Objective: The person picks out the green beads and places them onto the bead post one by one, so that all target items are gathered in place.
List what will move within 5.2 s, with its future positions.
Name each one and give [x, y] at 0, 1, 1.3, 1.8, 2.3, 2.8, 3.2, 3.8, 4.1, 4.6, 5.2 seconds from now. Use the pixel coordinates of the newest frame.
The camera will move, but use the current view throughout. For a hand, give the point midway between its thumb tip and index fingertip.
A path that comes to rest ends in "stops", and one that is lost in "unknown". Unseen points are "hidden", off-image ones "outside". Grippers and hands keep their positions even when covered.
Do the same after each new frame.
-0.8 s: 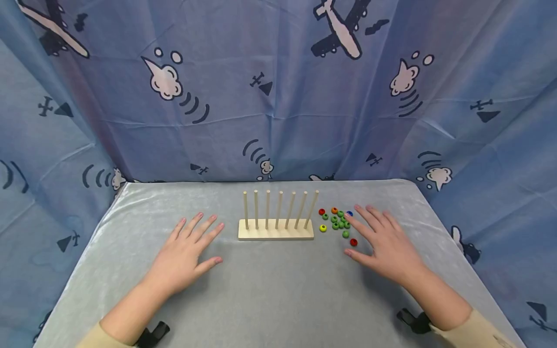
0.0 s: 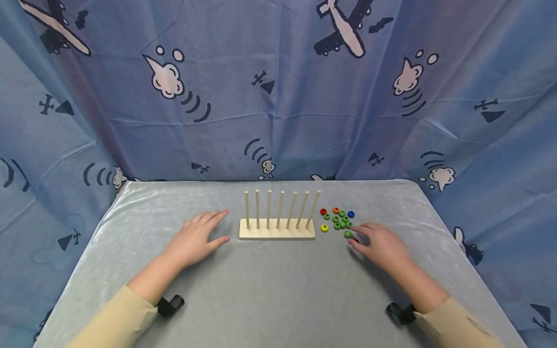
green bead: [347, 234] [347, 234] [347, 233] [345, 225] [341, 216] [332, 194] [323, 190] [318, 191] [318, 191] [317, 197] [313, 208]
left hand: [239, 223] [255, 224] stops
right hand: [359, 235] [355, 235] [355, 236] [353, 226] [348, 216] [340, 194] [331, 191] [326, 191] [327, 191] [325, 198] [323, 210]

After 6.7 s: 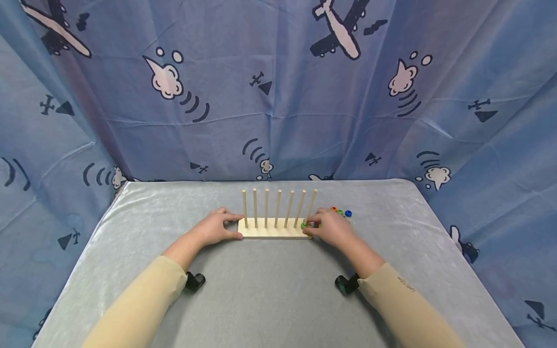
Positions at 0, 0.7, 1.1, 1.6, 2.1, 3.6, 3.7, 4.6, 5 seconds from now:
green bead: [347, 224] [347, 224] [347, 224] [347, 224] [347, 223] [345, 213] [343, 212] [328, 195] [322, 191]
right hand: [314, 228] [326, 222] [348, 224] [359, 225] [356, 224] [354, 215] [353, 213] [336, 198] [330, 192]

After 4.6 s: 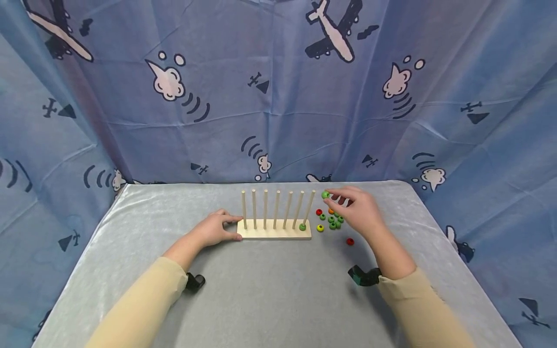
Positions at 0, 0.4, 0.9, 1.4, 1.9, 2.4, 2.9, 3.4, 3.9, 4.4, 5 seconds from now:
green bead: [326, 194] [319, 190] [316, 190] [314, 191] [312, 194] [310, 202] [307, 210] [304, 219] [303, 224] stops
right hand: [334, 198] [328, 192] [323, 192] [322, 192] [320, 196] [318, 205] [316, 212] [313, 221] [311, 226] [313, 223] [328, 220]

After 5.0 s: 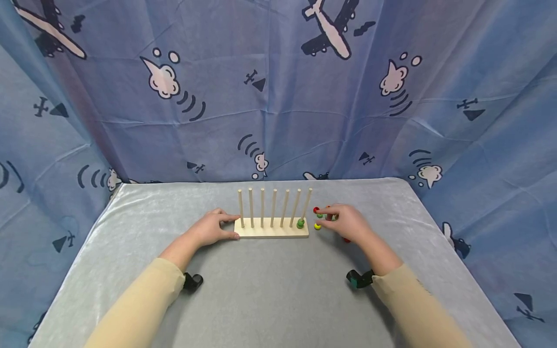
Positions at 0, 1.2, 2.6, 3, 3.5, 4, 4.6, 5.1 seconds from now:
green bead: hidden [335, 222] [336, 219] [333, 209] [325, 190] [313, 187] stops
right hand: [326, 218] [345, 222] [345, 220] [340, 210] [333, 192] [322, 189] stops

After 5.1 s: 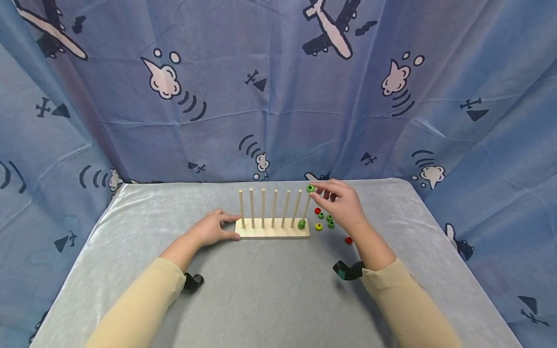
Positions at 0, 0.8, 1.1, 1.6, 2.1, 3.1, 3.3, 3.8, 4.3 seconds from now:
green bead: [311, 189] [310, 192] [308, 198] [306, 208] [303, 218] stops
right hand: [319, 190] [320, 194] [318, 200] [315, 210] [313, 220] [324, 215] [333, 216] [342, 223] [340, 224]

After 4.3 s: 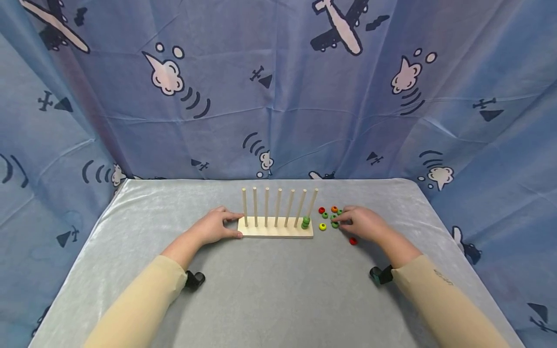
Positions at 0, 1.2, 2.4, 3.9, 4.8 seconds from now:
green bead: [335, 225] [335, 217] [324, 191] [316, 191] [311, 204]
right hand: [344, 225] [343, 217] [333, 193] [323, 193] [320, 206]

